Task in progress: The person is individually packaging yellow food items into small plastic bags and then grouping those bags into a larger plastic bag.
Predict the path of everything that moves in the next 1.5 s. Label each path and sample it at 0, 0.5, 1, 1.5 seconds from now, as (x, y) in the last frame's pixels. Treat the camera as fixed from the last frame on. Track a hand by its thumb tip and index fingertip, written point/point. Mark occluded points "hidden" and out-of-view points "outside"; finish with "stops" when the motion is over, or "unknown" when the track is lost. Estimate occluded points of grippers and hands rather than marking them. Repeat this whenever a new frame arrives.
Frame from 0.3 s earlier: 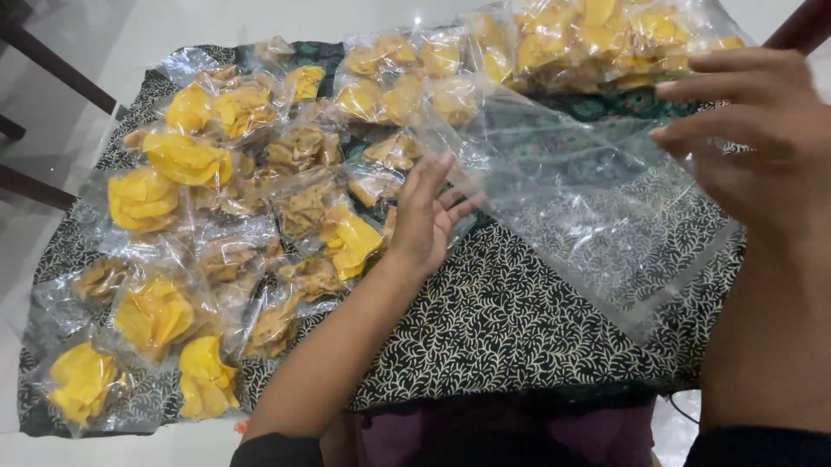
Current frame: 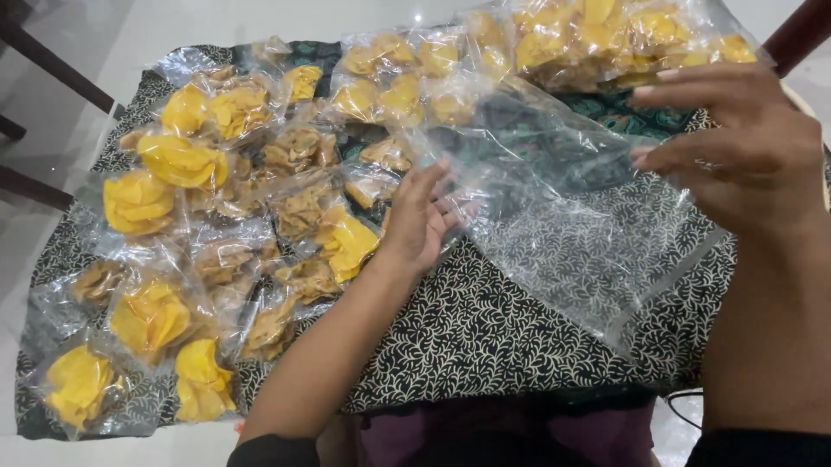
large clear plastic bag: (571, 208) (564, 156) (553, 163) (568, 159)
left hand: (445, 164)/(425, 158) (475, 189)/(416, 160) (487, 195)/(433, 175) (535, 276)/(539, 251)
right hand: (635, 153)/(648, 159) (670, 101)/(726, 71) (708, 95)/(635, 133) (667, 132)/(665, 119)

